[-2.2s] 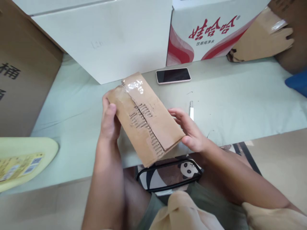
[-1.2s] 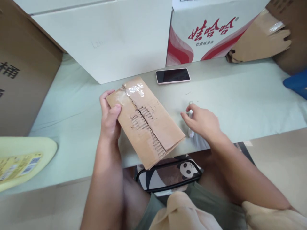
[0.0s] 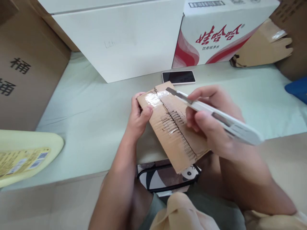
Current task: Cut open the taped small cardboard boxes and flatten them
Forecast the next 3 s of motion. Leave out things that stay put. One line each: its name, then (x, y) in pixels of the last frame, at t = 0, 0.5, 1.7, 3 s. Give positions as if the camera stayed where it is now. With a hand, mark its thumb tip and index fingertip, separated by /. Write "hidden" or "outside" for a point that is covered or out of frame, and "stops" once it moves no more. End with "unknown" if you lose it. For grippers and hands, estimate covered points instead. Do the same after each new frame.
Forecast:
white utility knife: hidden hidden (183, 121) (193, 125)
right hand: (192, 114)/(184, 103) (170, 120)/(167, 109) (172, 122)/(164, 114) (176, 123)/(171, 118)

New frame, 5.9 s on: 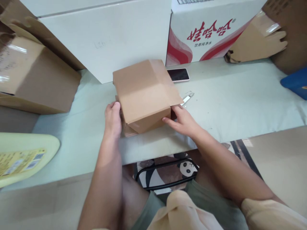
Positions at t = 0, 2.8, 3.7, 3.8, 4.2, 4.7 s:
small brown cardboard box with torn corrugated patch: (146, 96) (151, 131) (131, 91) (142, 89) outside (294, 8)
left hand: (117, 101)/(124, 107) (109, 96)/(129, 104) (100, 97)/(96, 93) unknown
right hand: (163, 118)/(164, 113) (181, 100)/(189, 84) (171, 117)/(174, 119) (184, 113)/(186, 115) outside (289, 47)/(302, 40)

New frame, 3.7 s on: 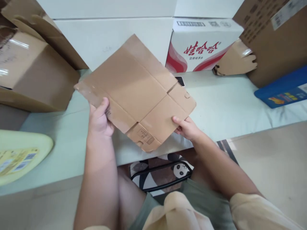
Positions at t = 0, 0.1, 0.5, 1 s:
small brown cardboard box with torn corrugated patch: (137, 93) (146, 92) (291, 55) (260, 42)
right hand: (172, 117)/(173, 120) (183, 114)/(183, 116) (273, 105)/(277, 108) (258, 68)/(266, 64)

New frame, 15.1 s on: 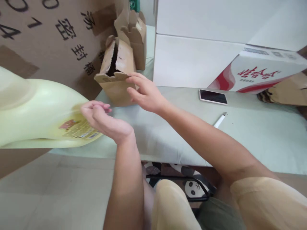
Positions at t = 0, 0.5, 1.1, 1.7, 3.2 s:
small brown cardboard box with notched flaps and glossy tape: (118, 73) (172, 124) (175, 120) (175, 114) (197, 108)
left hand: (99, 109)/(100, 111) (168, 96)/(168, 88) (167, 99)/(160, 101) (170, 105)/(164, 88) unknown
right hand: (125, 92)/(122, 85) (253, 159)/(245, 147) (241, 140)/(233, 120) (217, 130)/(232, 111) (251, 131)/(236, 108)

